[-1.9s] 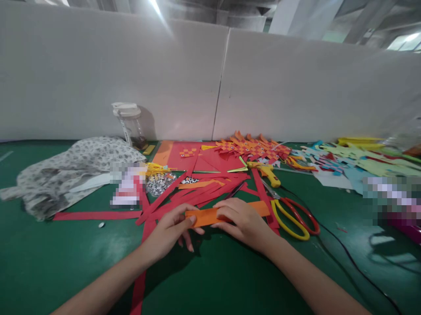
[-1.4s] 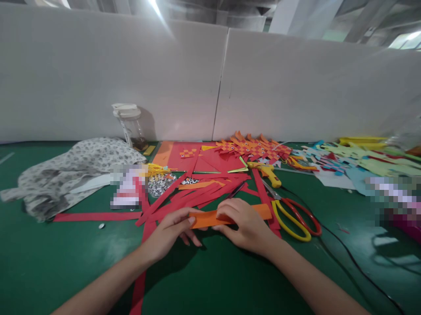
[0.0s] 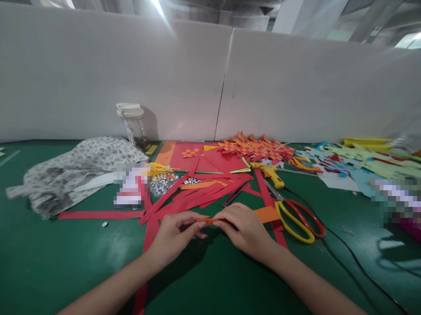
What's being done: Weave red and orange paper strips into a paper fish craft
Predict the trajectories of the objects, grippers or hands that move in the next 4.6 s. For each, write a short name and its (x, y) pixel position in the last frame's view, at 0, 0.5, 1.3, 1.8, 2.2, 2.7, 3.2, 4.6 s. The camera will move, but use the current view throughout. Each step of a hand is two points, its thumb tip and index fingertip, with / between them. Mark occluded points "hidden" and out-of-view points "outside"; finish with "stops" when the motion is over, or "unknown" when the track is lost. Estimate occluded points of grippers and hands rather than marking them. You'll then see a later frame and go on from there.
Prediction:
creased orange paper sheet: (232, 218) (227, 218) (217, 219) (210, 224) (211, 218) (208, 220) (207, 227) (198, 225)
left hand: (206, 223)/(210, 221) (198, 224)/(200, 229) (191, 221)/(194, 223) (192, 228)/(199, 224) (200, 225)/(198, 224) (196, 224)/(196, 225) (194, 230)/(196, 234) (194, 224)/(197, 229)
right hand: (215, 220)/(213, 223) (215, 224)/(215, 220) (219, 225)/(218, 213) (213, 228)/(213, 228) (218, 223)/(222, 219) (219, 215)/(226, 219) (218, 220)/(216, 224) (214, 224)/(215, 221)

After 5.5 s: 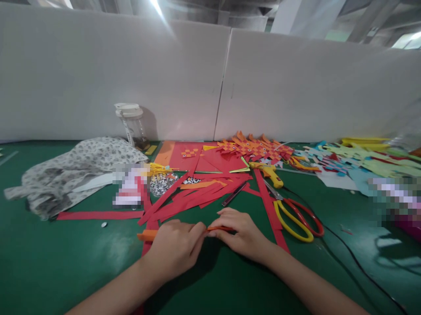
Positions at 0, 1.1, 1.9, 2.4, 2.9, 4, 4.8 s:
creased orange paper sheet: (192, 232) (191, 230) (184, 224) (185, 226) (181, 232) (180, 231) (203, 219)
left hand: (201, 230)/(197, 237) (197, 227)/(200, 230) (194, 222)/(198, 218) (207, 240)/(207, 218) (195, 231)/(202, 233) (198, 231)/(201, 234) (201, 221)/(195, 221)
right hand: (210, 231)/(208, 233) (214, 232)/(201, 218) (213, 225)/(211, 228) (218, 224)/(211, 228) (216, 230)/(210, 235) (207, 240)/(211, 234) (220, 214)/(213, 216)

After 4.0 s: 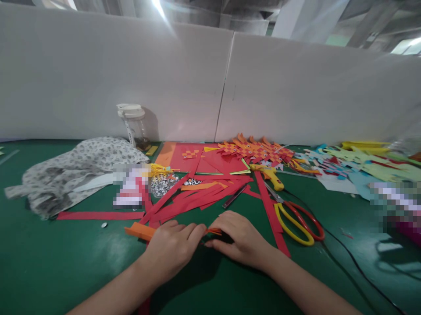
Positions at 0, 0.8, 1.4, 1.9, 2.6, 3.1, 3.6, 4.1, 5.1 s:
creased orange paper sheet: (181, 233) (204, 221) (207, 226) (211, 225) (228, 222) (228, 222) (237, 228) (234, 229) (227, 227)
left hand: (198, 232)/(202, 235) (201, 223)/(195, 222) (201, 227)/(197, 232) (202, 226)/(200, 226) (203, 225)/(199, 226) (201, 228)/(200, 232) (198, 228)/(196, 232) (203, 233)/(197, 239) (197, 227)/(191, 236)
right hand: (207, 242)/(211, 236) (220, 216)/(214, 218) (212, 222)/(218, 228) (212, 224)/(209, 224) (215, 223)/(213, 225) (212, 227)/(213, 224) (212, 229)/(212, 233) (213, 230)/(211, 234) (214, 228)/(213, 231)

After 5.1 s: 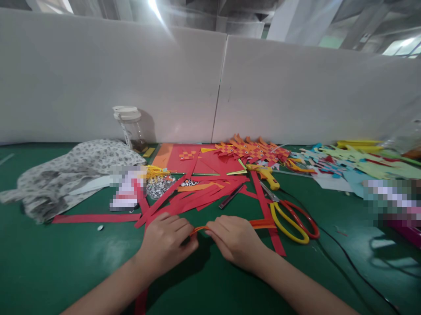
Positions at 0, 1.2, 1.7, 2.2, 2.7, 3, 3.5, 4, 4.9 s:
creased orange paper sheet: (224, 227) (216, 227) (213, 225) (207, 226) (204, 222) (201, 224) (200, 216) (195, 223) (190, 226)
left hand: (193, 228)/(188, 237) (197, 229)/(192, 236) (195, 225)/(189, 231) (195, 228)/(193, 233) (192, 221)/(192, 224) (192, 221)/(190, 225) (187, 215)/(187, 218) (185, 216)/(184, 221) (192, 225)/(198, 222)
right hand: (210, 229)/(210, 232) (207, 229)/(205, 229) (210, 225)/(211, 229) (207, 228)/(207, 228) (210, 223)/(210, 225) (205, 228)/(209, 232) (210, 222)/(208, 222) (207, 227)/(207, 230) (205, 231)/(200, 228)

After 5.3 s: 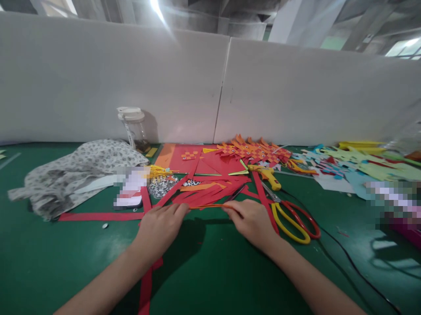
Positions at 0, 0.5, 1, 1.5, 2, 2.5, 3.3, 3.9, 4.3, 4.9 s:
creased orange paper sheet: (205, 207) (206, 222) (206, 198) (207, 197) (206, 192) (208, 202) (217, 225) (215, 240) (204, 228) (204, 225)
left hand: (177, 213)/(186, 215) (194, 222)/(196, 224) (183, 202)/(182, 203) (177, 192)/(178, 197) (176, 194)/(177, 193) (183, 207)/(182, 206) (211, 230)/(211, 242) (219, 243)/(217, 248) (210, 235)/(210, 234) (206, 236)/(208, 228)
right hand: (225, 207)/(222, 210) (209, 222)/(213, 228) (231, 198)/(226, 199) (238, 186)/(239, 198) (233, 193)/(232, 189) (233, 203)/(236, 182) (221, 210)/(214, 196) (210, 230)/(211, 224) (215, 233)/(212, 235) (212, 227)/(213, 227)

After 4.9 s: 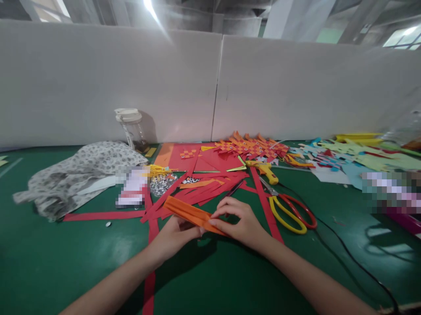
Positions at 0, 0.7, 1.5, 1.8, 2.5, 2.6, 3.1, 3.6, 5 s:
creased orange paper sheet: (204, 220) (203, 219) (199, 205) (201, 203) (197, 200) (198, 196) (195, 188) (201, 193) (203, 181)
left hand: (206, 230)/(207, 223) (195, 219)/(202, 211) (184, 204)/(180, 188) (172, 199)/(171, 188) (176, 202)/(175, 185) (171, 200)/(172, 183) (161, 192)/(162, 181) unknown
right hand: (211, 221)/(212, 220) (215, 210)/(221, 214) (226, 195)/(232, 200) (230, 190)/(235, 196) (233, 186)/(238, 192) (237, 183)/(242, 188) (247, 178)/(249, 182) (256, 191)/(256, 188) (245, 188)/(237, 178)

